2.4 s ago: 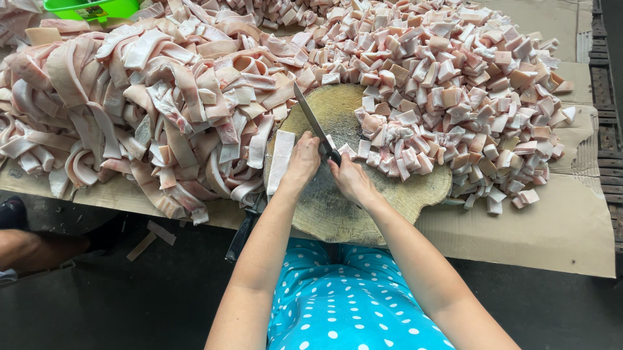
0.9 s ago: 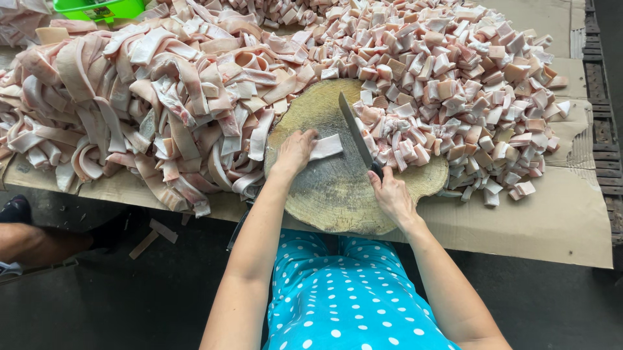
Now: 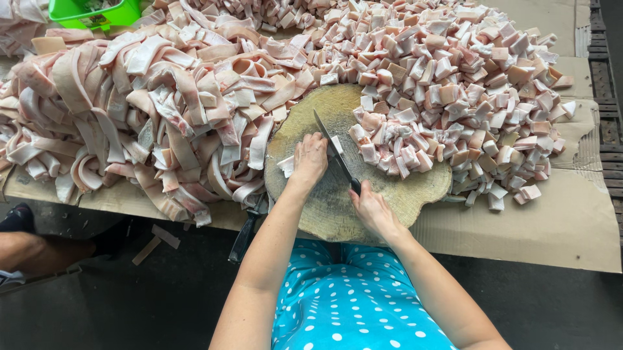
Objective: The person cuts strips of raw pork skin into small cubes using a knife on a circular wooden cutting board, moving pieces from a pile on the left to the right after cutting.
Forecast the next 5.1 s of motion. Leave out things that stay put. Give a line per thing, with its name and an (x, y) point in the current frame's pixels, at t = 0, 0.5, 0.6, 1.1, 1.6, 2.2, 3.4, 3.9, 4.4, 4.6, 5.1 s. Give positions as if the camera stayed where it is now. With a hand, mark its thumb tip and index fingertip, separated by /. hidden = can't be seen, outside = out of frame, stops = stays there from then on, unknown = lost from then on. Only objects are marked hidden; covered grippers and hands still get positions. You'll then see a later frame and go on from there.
black-handled kitchen knife: (340, 158) (320, 126) (325, 125) (349, 160) (339, 156) (335, 139) (322, 142) (337, 150) (344, 169) (345, 177) (325, 137)
flat white pork skin strip: (308, 157) (304, 161) (304, 160) (315, 156) (315, 153) (312, 157) (308, 154) (311, 151) (323, 149) (323, 147) (317, 148)
left hand: (323, 146)/(324, 145) (325, 151)/(326, 149) (325, 153)/(325, 146) (322, 158)/(320, 147) (321, 148)/(324, 148) (324, 169)/(322, 138) (314, 148)/(318, 146) (299, 144)/(295, 128) (314, 145)/(315, 140) (315, 143)/(317, 136) (314, 147)/(321, 137)
right hand: (352, 191)/(364, 190) (331, 153)/(342, 152) (335, 149)/(342, 151) (363, 189)/(374, 191) (349, 185)/(361, 183) (343, 159)/(351, 168) (334, 169)/(345, 170) (351, 169)/(355, 175) (359, 202)/(369, 201) (358, 211)/(370, 212) (335, 167)/(346, 168)

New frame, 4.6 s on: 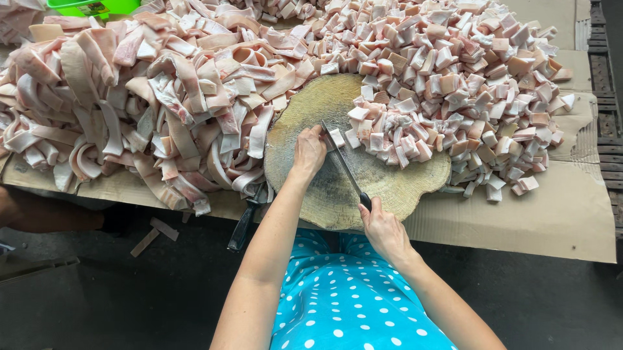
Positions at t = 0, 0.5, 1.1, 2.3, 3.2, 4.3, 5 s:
black-handled kitchen knife: (349, 172) (328, 131) (378, 128) (367, 143) (364, 143) (370, 149) (351, 156)
curved pinkish pork skin strip: hidden hidden hidden (293, 119) (341, 154) (325, 137) (328, 136)
left hand: (319, 138)/(321, 130) (317, 141)/(324, 132) (322, 134)/(319, 129) (275, 96)/(271, 92) (321, 134)/(317, 131) (325, 148)/(317, 135) (326, 131)/(329, 129)
right hand: (361, 206)/(373, 207) (338, 161)/(349, 163) (382, 146)/(382, 157) (375, 173)/(387, 175) (371, 172)/(384, 174) (378, 176)/(388, 178) (362, 185)/(374, 182)

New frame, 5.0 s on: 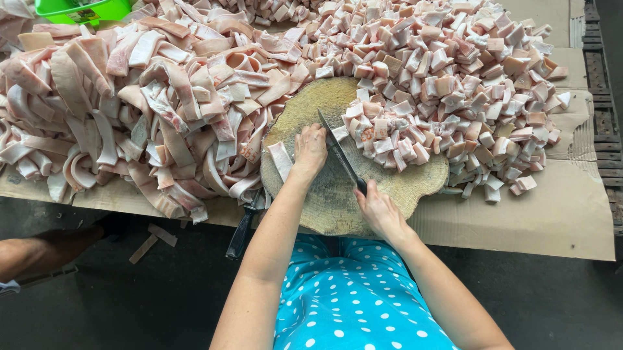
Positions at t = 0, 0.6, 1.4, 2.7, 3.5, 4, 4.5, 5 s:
black-handled kitchen knife: (346, 162) (339, 143) (337, 164) (339, 167) (318, 134) (334, 140) (390, 121) (393, 112)
curved pinkish pork skin strip: (322, 142) (308, 152) (312, 147) (314, 143) (317, 148) (317, 146) hidden hidden
left hand: (321, 138)/(324, 136) (310, 164)/(314, 135) (310, 144)/(315, 139) (315, 148)/(311, 139) (315, 151)/(317, 147) (318, 149)/(318, 133) (368, 185)/(350, 137) (366, 119)/(365, 85)
right hand: (357, 191)/(370, 189) (351, 165)/(362, 166) (349, 196)/(361, 192) (353, 195)/(364, 196) (331, 162)/(344, 163) (349, 161)/(359, 167) (393, 150)/(404, 154) (396, 139)/(404, 145)

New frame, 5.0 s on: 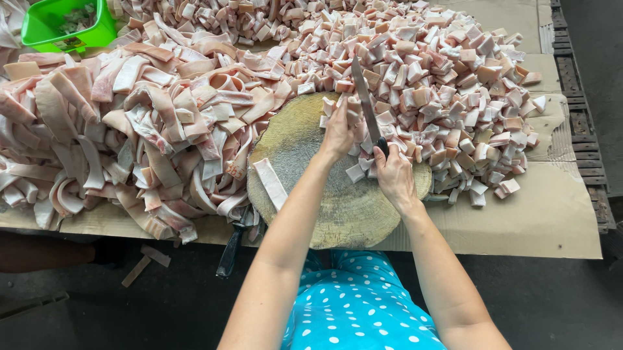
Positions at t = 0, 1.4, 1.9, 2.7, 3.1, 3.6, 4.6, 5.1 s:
black-handled kitchen knife: (372, 121) (336, 152) (319, 170) (295, 140) (336, 146) (330, 174) (331, 145) (318, 177)
straight white pork skin strip: (272, 185) (283, 172) (290, 163) (282, 166) (287, 165) (299, 157) (286, 166) (291, 154)
left hand: (347, 127)/(345, 94) (292, 183)/(290, 156) (299, 158)/(298, 147) (299, 166)/(298, 156) (293, 173)/(290, 152) (305, 150)/(306, 148) (290, 178)/(283, 151) (287, 155)/(290, 147)
right hand: (376, 147)/(385, 151) (343, 179)/(356, 176) (334, 198)/(346, 199) (307, 161)/(317, 163) (345, 171)/(357, 171) (343, 205)/(357, 204) (340, 169)/(351, 165) (333, 210)/(345, 207)

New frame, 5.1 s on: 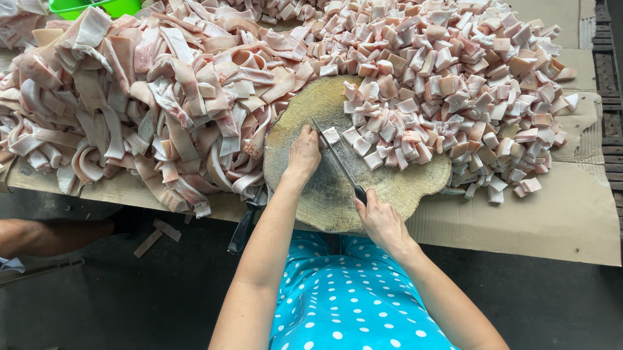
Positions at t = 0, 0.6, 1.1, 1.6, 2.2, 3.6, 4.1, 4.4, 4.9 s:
black-handled kitchen knife: (343, 166) (319, 132) (329, 143) (362, 139) (312, 144) (355, 138) (357, 137) (365, 142) (357, 157)
bunch of short pork skin pieces: hidden hidden hidden hidden (223, 85) (295, 144) (295, 144) (295, 144) (278, 135)
long narrow pork skin strip: hidden hidden hidden hidden hidden hidden (258, 51) (337, 116) (335, 111)
long wide white pork skin strip: hidden hidden hidden hidden hidden hidden (247, 95) (309, 116) (320, 128)
left hand: (311, 143)/(315, 136) (313, 145)/(316, 140) (316, 148)/(314, 137) (335, 134)/(340, 118) (247, 102)/(221, 68) (213, 89)/(209, 101) (263, 26)/(251, 22) (335, 161)/(349, 154) (301, 150)/(302, 120)
right hand: (356, 200)/(368, 198) (332, 161)/(345, 161) (342, 169)/(350, 176) (371, 175)/(380, 177) (325, 166)/(336, 170) (365, 171)/(378, 171) (365, 171)/(378, 171) (371, 170)/(380, 162) (370, 191)/(380, 190)

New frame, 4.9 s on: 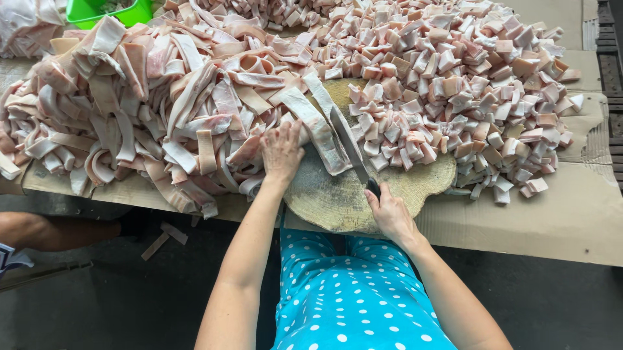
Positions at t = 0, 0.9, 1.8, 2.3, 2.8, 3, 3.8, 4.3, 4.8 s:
black-handled kitchen knife: (354, 157) (343, 148) (368, 164) (383, 149) (389, 140) (390, 146) (370, 165) (348, 119) (370, 161)
long narrow pork skin strip: (332, 115) (332, 115) (332, 115) (334, 109) (326, 151) (324, 153) (318, 155) stops
long wide white pork skin strip: (317, 128) (310, 114) (300, 126) stops
left hand: (300, 150)/(299, 121) (333, 154)/(330, 144) (327, 123)/(317, 121) (344, 119)/(327, 111) (326, 151)/(320, 151) (320, 150)/(313, 150) (347, 145)/(350, 142) (349, 148)/(352, 143) (349, 152)/(351, 143)
right hand: (367, 191)/(377, 190) (353, 183)/(364, 182) (380, 201)/(388, 202) (395, 180)/(405, 180) (399, 170)/(409, 169) (398, 178)/(407, 180) (382, 200)/(396, 200) (358, 152)/(371, 151) (380, 193)/(391, 191)

